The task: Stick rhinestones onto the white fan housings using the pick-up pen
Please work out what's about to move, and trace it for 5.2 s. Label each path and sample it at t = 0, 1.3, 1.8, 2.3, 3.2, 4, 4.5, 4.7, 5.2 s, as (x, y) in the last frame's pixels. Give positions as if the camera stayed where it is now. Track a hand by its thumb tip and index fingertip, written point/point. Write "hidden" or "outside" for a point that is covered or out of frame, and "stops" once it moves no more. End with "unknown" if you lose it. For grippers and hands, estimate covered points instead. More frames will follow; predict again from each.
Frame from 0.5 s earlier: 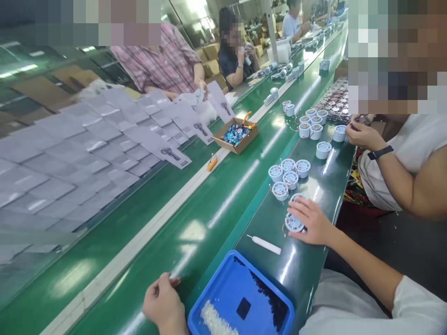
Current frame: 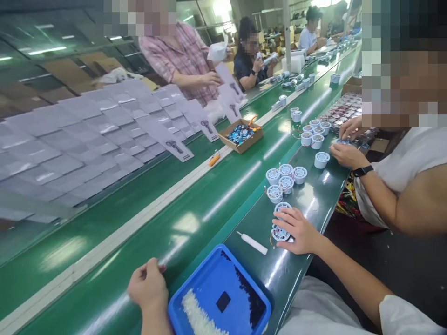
white round fan housing: (281, 232) (272, 234) hidden hidden (279, 228) (278, 249) (272, 250) (271, 250) (269, 253)
white round fan housing: (283, 212) (263, 216) hidden hidden (268, 212) (257, 218) stops
small metal disc with wires: hidden hidden hidden hidden (275, 153) (273, 214) (293, 220) (300, 222) (302, 222)
left hand: (159, 259)/(157, 264) (284, 247)/(282, 227) unknown
right hand: (278, 244)/(273, 224) (291, 110)/(289, 114) unknown

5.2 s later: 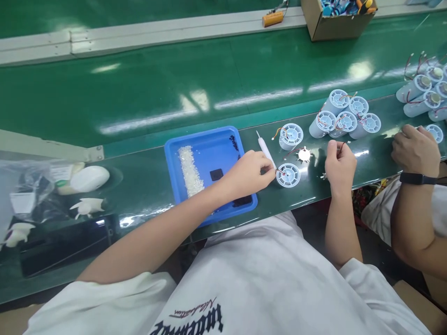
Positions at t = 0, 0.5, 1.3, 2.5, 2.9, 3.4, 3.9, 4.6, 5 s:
white round fan housing: (288, 175) (297, 174) (298, 171) (297, 174) (305, 179) (390, 148) (390, 148) hidden hidden
white round fan housing: (291, 137) (291, 137) (291, 137) (291, 137) (291, 137) (290, 148) (295, 175) stops
small metal disc with wires: (324, 176) (327, 168) (305, 176) (302, 175) (306, 180) (392, 146) (392, 146) hidden hidden
small metal disc with wires: (304, 154) (304, 154) (304, 154) (304, 154) (304, 154) (304, 154) (334, 169) (310, 172) (306, 169)
left hand: (273, 170)/(268, 181) (281, 176)/(272, 188) (291, 180)/(290, 175) (279, 175)/(277, 180) (282, 175)/(279, 163) (287, 157)/(291, 140) (290, 168)/(292, 170) (291, 168)/(286, 178) (287, 185)/(283, 191)
right hand: (329, 138)/(326, 149) (324, 167)/(332, 159) (301, 186)/(296, 172) (306, 173)/(300, 164) (299, 188)/(299, 172) (323, 171)/(325, 159) (329, 168)/(327, 161) (312, 170)/(306, 172) (304, 169)/(301, 169)

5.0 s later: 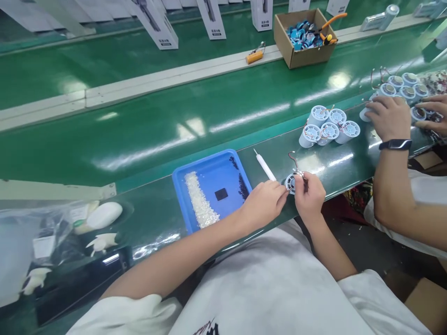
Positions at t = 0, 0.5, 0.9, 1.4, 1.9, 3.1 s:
left hand: (285, 193)/(283, 200) (285, 195)/(281, 204) (287, 180)/(283, 187) (286, 179)/(282, 184) (277, 175)/(278, 180) (279, 181)/(280, 186)
right hand: (297, 177)/(296, 177) (299, 176)/(298, 177) (305, 178)/(301, 178) (299, 178)/(296, 176) (304, 175)/(306, 180) (301, 177)/(308, 181)

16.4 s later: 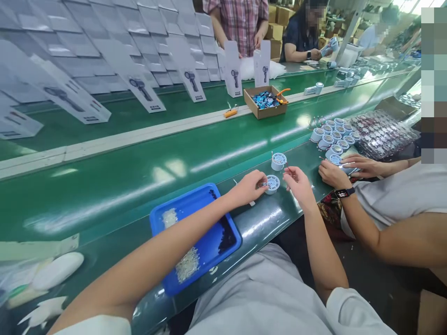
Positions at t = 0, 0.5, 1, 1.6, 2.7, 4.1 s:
small metal disc with wires: (288, 181) (276, 181) (277, 182) (294, 186) (274, 181) (266, 176)
left hand: (267, 188)/(265, 187) (258, 193)/(253, 195) (250, 193)/(248, 198) (261, 188)/(260, 190) (265, 181)/(269, 171) (267, 183)/(268, 175)
right hand: (282, 174)/(283, 170) (270, 179)/(270, 178) (272, 180)/(272, 180) (292, 187)/(293, 175) (271, 183)/(271, 175) (267, 177)/(266, 173)

